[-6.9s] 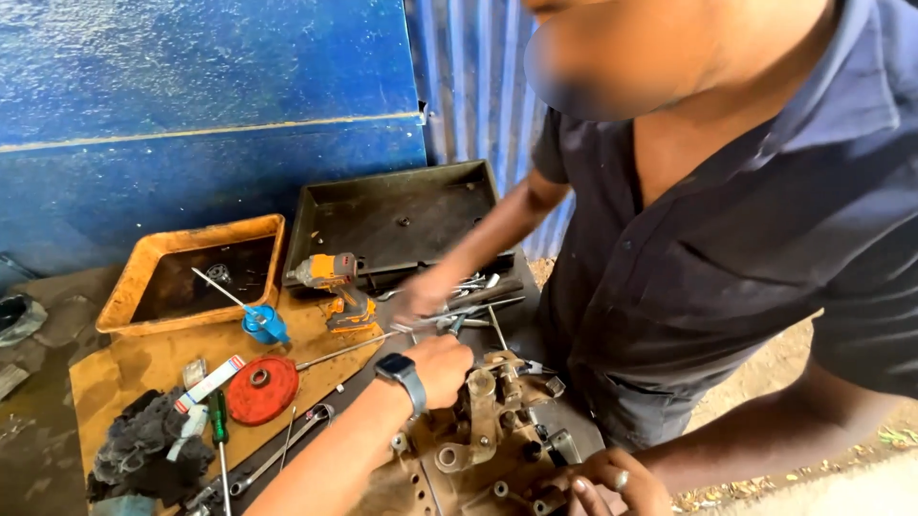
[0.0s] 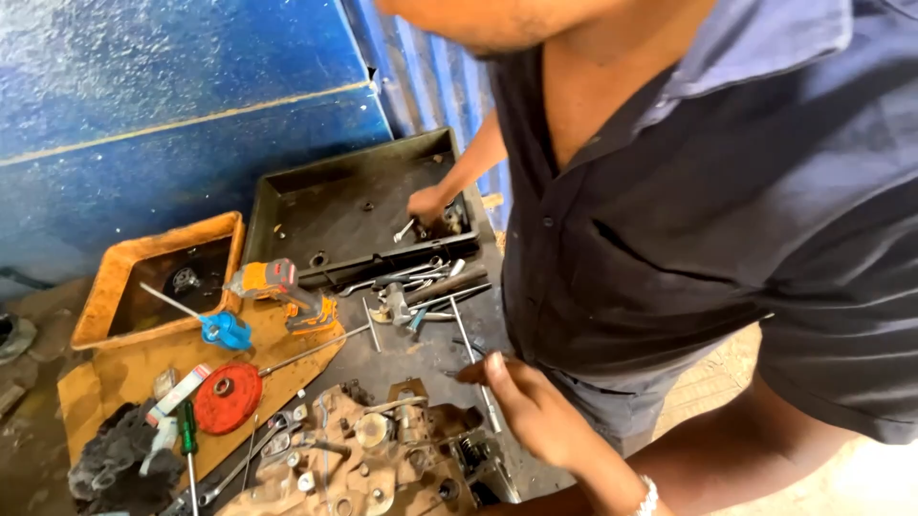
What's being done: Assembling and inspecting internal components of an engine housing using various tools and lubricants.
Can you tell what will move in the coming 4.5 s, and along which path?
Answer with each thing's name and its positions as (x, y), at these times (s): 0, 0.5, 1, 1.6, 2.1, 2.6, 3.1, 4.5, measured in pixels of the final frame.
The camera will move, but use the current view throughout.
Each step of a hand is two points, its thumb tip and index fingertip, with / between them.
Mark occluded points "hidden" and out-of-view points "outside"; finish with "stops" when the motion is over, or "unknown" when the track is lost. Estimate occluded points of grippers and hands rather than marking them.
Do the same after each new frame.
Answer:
right hand: (493, 354)/(463, 380) (516, 412)/(483, 429) (467, 406)/(464, 389) (436, 421)/(433, 399) (477, 437)/(473, 415) outside outside outside

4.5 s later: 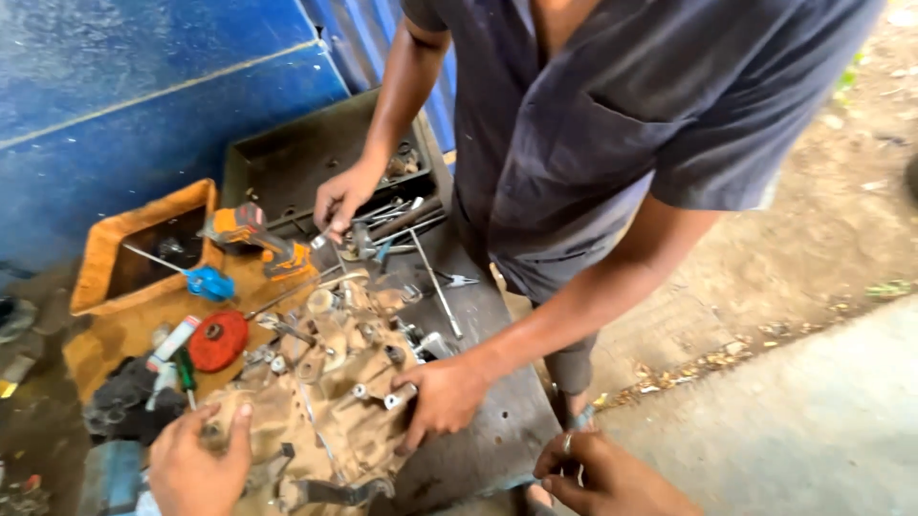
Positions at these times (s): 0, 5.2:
right hand: (553, 483)/(547, 475) (442, 266)/(454, 264)

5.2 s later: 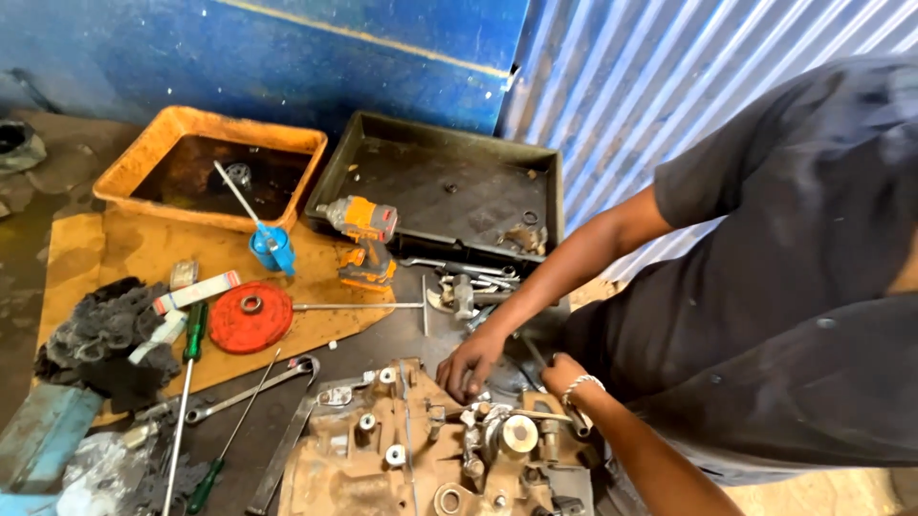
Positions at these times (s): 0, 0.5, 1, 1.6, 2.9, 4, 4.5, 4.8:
long steel T-handle socket wrench: (538, 358) (585, 393) (710, 425) (710, 252) (641, 325) (604, 328) (626, 354) (627, 346)
right hand: (544, 369)/(553, 372) (600, 420)/(604, 440) outside/(721, 498) (633, 331)/(650, 314) (592, 388)/(593, 370) (716, 479)/(784, 448) (683, 280)/(709, 223) (719, 319)/(741, 314)

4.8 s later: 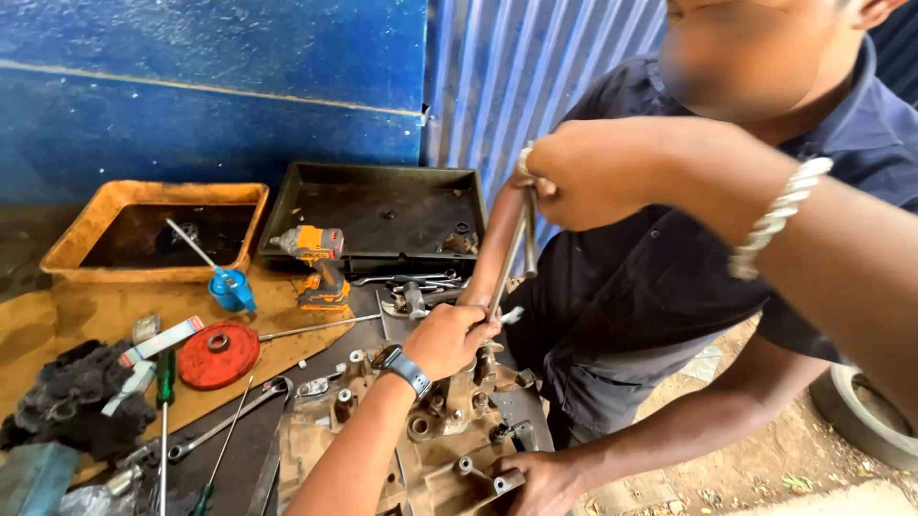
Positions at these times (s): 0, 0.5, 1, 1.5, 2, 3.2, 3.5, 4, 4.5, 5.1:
long steel T-handle socket wrench: (511, 255) (504, 248) (523, 241) (506, 244) (521, 256) (524, 264) (517, 274) (519, 273) (529, 265) (520, 241)
left hand: (495, 326)/(487, 328) (495, 323)/(492, 323) (494, 324)/(490, 327) (495, 322)/(493, 325) (499, 325)/(496, 327) (488, 327)/(486, 322) (434, 395)/(442, 372) (437, 402)/(445, 380) (447, 341)/(449, 318) (520, 270)/(514, 265)
right hand: (540, 206)/(557, 206) (535, 209)/(536, 196) (547, 182)/(533, 165) (533, 183)/(546, 164) (544, 200)/(556, 188) (547, 211)/(540, 208) (553, 213)/(542, 205) (557, 206)/(563, 203) (537, 195)/(526, 183) (513, 200)/(548, 193)

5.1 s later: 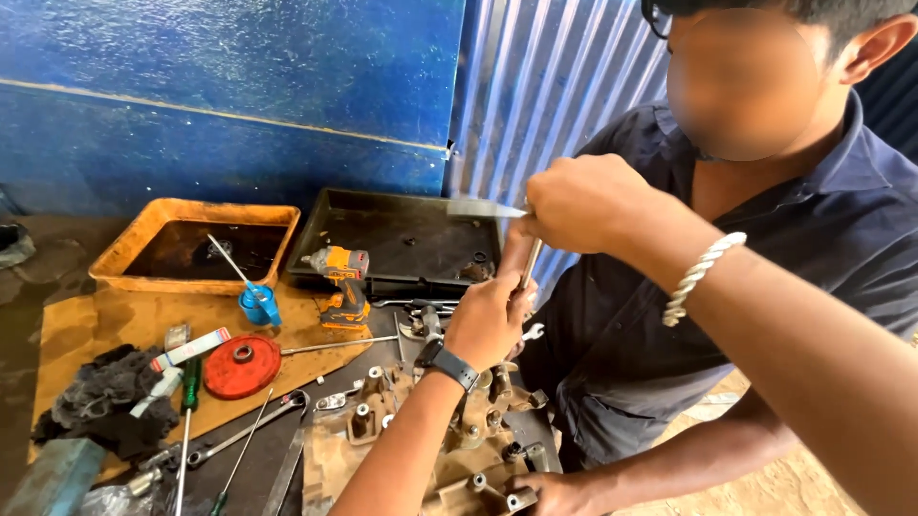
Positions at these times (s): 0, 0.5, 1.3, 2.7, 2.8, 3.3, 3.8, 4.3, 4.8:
long steel T-handle socket wrench: (529, 264) (529, 264) (526, 263) (527, 264) (527, 265) (522, 271) (537, 314) (533, 315) (547, 312)
left hand: (529, 291)/(523, 287) (523, 294)/(522, 295) (520, 301)/(523, 303) (519, 308)/(522, 314) (518, 308)/(521, 313) (550, 299)/(525, 221) (500, 230)/(521, 241) (496, 227)/(516, 255) (505, 203)/(525, 239)
right hand: (524, 226)/(556, 221) (524, 210)/(557, 207) (542, 223)/(553, 203) (519, 198)/(561, 212) (518, 214)/(550, 215) (522, 206)/(517, 202) (497, 380)/(493, 377) (484, 394)/(479, 391) (488, 394)/(480, 399)

